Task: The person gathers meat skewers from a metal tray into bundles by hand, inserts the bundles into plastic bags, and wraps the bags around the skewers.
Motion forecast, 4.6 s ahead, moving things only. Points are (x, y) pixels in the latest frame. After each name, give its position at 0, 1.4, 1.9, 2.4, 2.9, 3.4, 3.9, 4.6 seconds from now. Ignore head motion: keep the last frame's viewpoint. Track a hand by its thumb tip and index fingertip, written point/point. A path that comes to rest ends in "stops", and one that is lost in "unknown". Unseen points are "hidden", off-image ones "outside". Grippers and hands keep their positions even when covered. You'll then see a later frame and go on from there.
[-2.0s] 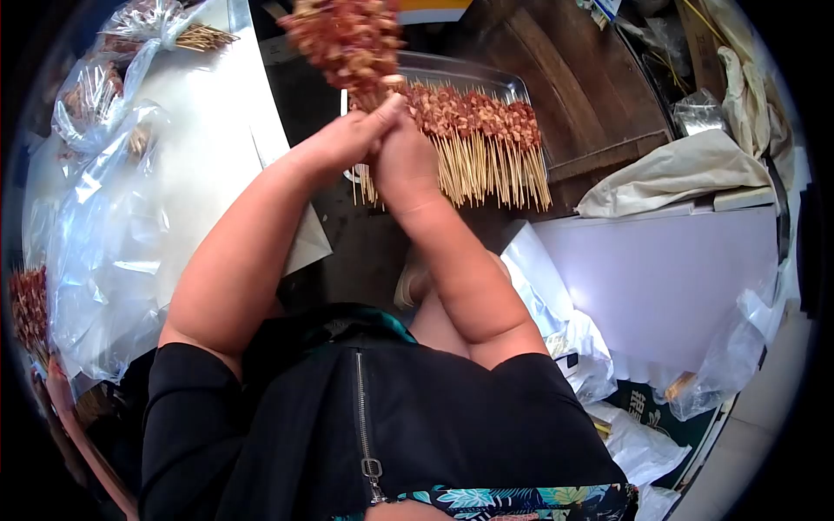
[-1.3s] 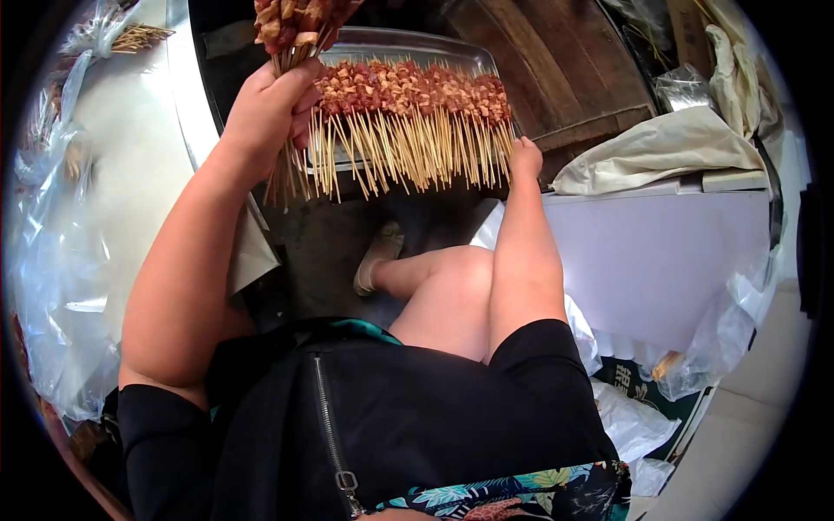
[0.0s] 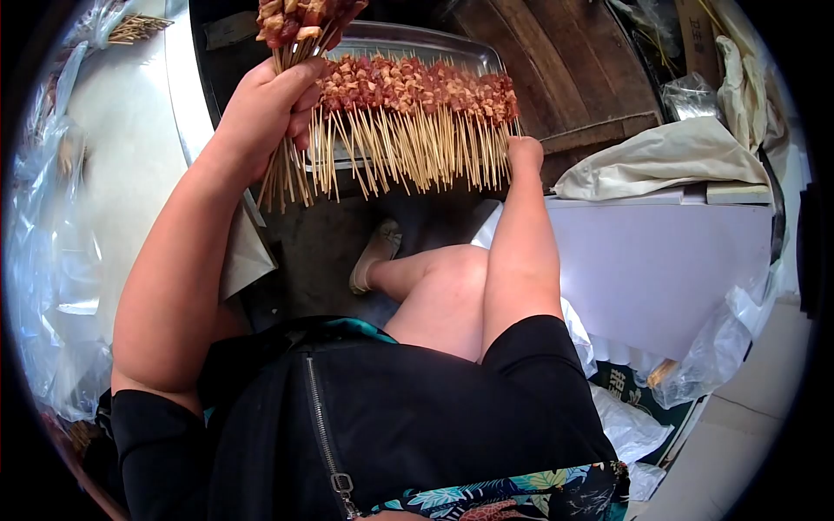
small bunch of meat skewers: (511, 109) (504, 109) (504, 106) (498, 103) (494, 103) (494, 100) (490, 99) (490, 92)
left hand: (325, 57)/(323, 73) (320, 60)/(316, 82) (321, 61)/(321, 79) (320, 58)/(310, 80) (318, 59)/(307, 83) (317, 59)/(303, 88) stops
right hand: (512, 135)/(512, 141) (500, 137)/(504, 142) (500, 127)/(506, 140) (491, 131)/(498, 136) (480, 128)/(495, 137) (481, 125)/(485, 131) (466, 127)/(476, 133) (474, 128)/(484, 131)

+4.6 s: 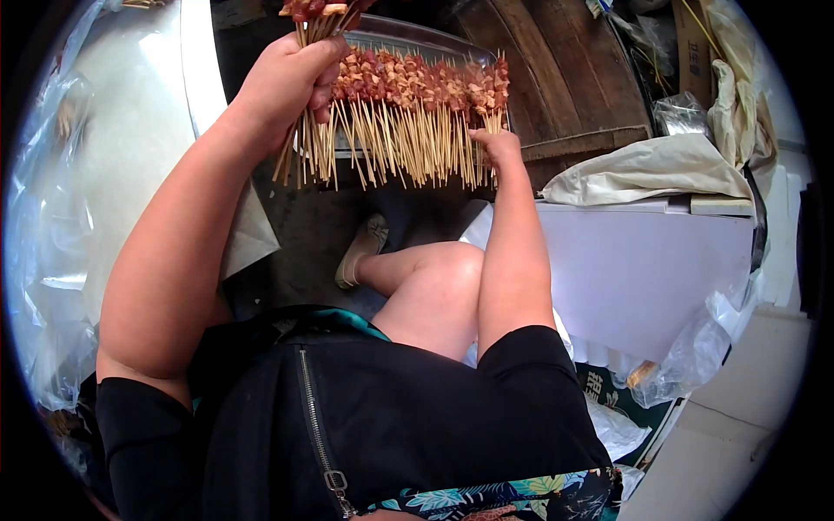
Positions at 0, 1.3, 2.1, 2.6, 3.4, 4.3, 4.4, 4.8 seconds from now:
large bundle of meat skewers: (319, 18) (312, 17) (311, 16) (312, 18) (314, 14) outside outside outside
small bunch of meat skewers: (490, 95) (491, 94) (478, 89) (475, 90) (502, 82) hidden hidden hidden
left hand: (345, 39)/(327, 68) (343, 30)/(325, 56) (342, 33)/(330, 54) (343, 31)/(332, 54) (342, 32)/(335, 53) (352, 32)/(371, 44) (345, 22)/(365, 51) (346, 20)/(342, 19)
right hand: (471, 128)/(481, 132) (478, 126)/(480, 129) (465, 122)/(469, 124) (459, 123)/(464, 128) (486, 110)/(485, 115) (311, 75)/(335, 52) (316, 90)/(337, 65) (459, 109)/(460, 118)

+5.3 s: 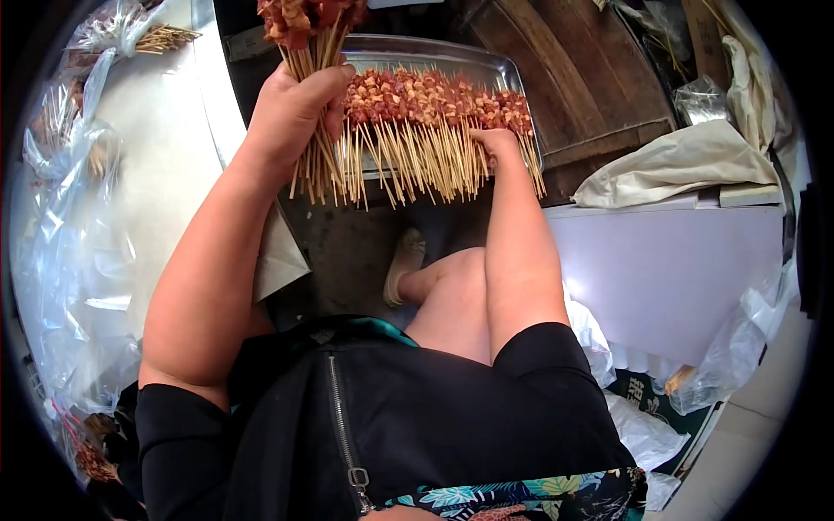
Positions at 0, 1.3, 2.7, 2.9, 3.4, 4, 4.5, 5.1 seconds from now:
large bundle of meat skewers: (310, 31) (302, 41) (305, 48) stops
small bunch of meat skewers: (487, 117) (480, 114) (480, 115) (479, 113) (480, 117) (475, 77) (468, 90) (467, 98)
right hand: (466, 128)/(471, 136) (464, 135)/(471, 137) (468, 128)/(474, 136) (468, 131)/(474, 137) (461, 136)/(468, 142) (476, 118)/(468, 117) (457, 129)/(462, 132) (450, 124)/(453, 131)

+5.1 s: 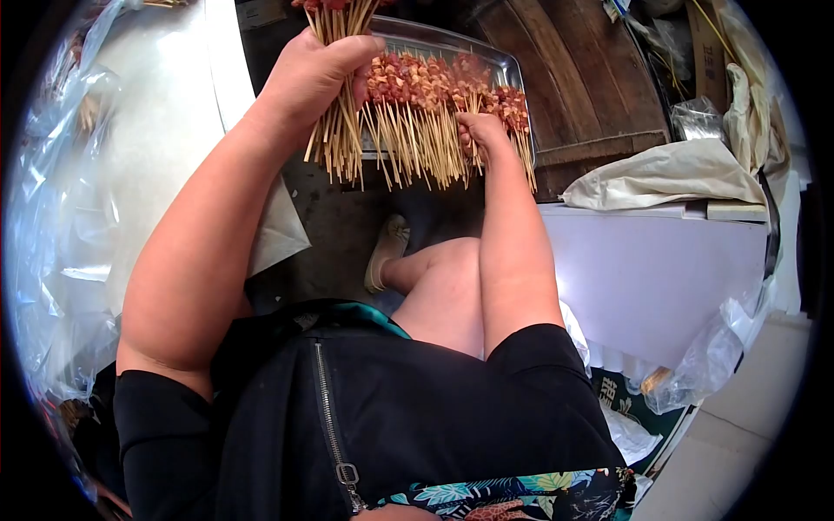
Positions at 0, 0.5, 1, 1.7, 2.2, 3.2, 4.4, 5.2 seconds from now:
large bundle of meat skewers: (339, 16) (337, 10) outside hidden hidden hidden (61, 182) (125, 72)
small bunch of meat skewers: (472, 89) (473, 84) (551, 23) hidden hidden hidden hidden hidden
clear plastic bag: (63, 260) (63, 260) (63, 260) (63, 260) (63, 260) (63, 260) (63, 260) (70, 301)
left hand: (379, 39)/(368, 66) (378, 40)/(370, 58) (389, 43)/(381, 41) (293, 281)/(234, 101) (134, 287)/(102, 187) (151, 375)/(37, 242) (245, 385)/(210, 309) unknown
right hand: (452, 112)/(454, 119) (457, 110)/(457, 115) (513, 64)/(515, 80) (136, 244)/(146, 146) (84, 332)/(45, 277) (91, 297)/(56, 246) (217, 339)/(200, 306) unknown

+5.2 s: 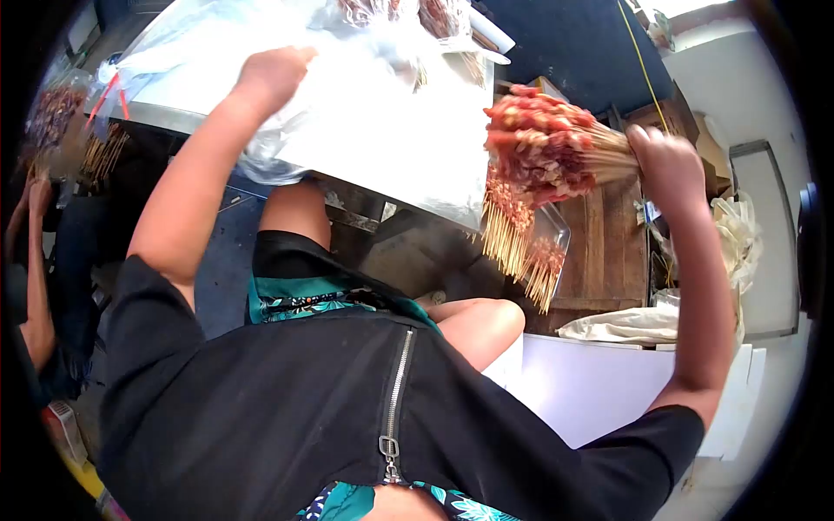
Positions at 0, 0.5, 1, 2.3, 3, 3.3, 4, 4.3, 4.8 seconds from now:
large bundle of meat skewers: (554, 148) (495, 136) (481, 105) (553, 128) (398, 159) (469, 145) (504, 150) (511, 150) (544, 164)
clear plastic bag: (293, 111) (293, 122) (292, 126) (315, 70) (475, 24) (462, 59) (496, 141) (552, 153) (559, 126)
left hand: (299, 62)/(311, 52) (291, 77)/(290, 70) (289, 78)/(291, 66) (311, 37)/(301, 45) (585, 64)/(598, 55) (309, 75)/(348, 58) (443, 318)/(472, 316) (528, 193)/(596, 84) (521, 158)/(469, 17)
right hand: (648, 152)/(643, 142) (552, 78)/(544, 74) (562, 75)/(563, 73) (478, 172)/(490, 164) (433, 243)/(439, 219) (457, 244)/(466, 222) (471, 242)/(478, 226) (460, 246)/(461, 220) (497, 263)/(482, 243)

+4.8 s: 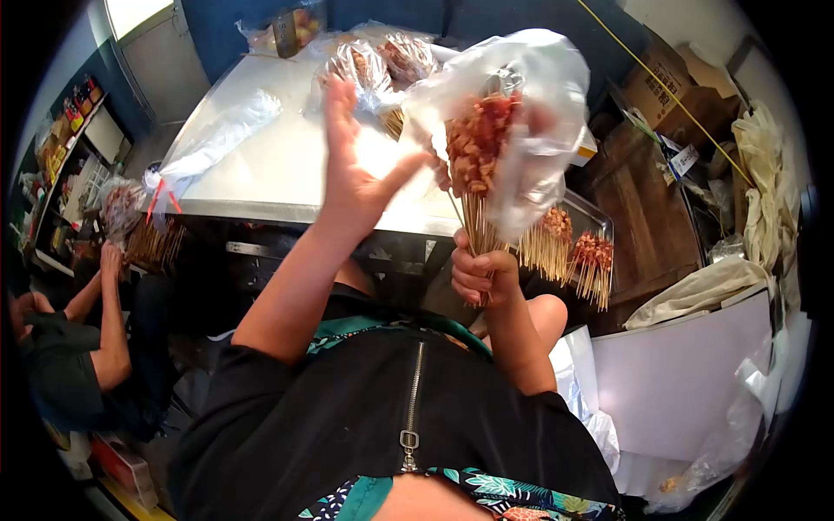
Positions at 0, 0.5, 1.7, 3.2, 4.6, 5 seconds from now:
large bundle of meat skewers: (489, 154) (532, 147) (466, 163) (491, 146) (425, 62) (416, 212)
clear plastic bag: (515, 117) (529, 119) (479, 158) (492, 143) (440, 59) (408, 219)
left hand: (426, 155)/(341, 80) (315, 110)/(317, 99) (534, 5)/outside (438, 241)/(451, 240) (430, 141)/(417, 134) (406, 72)/(413, 57)
right hand: (478, 255)/(460, 241) (507, 263)/(494, 244) (441, 277)/(433, 261) (467, 256)/(450, 230) (395, 269)/(400, 268) (461, 19)/(463, 27)

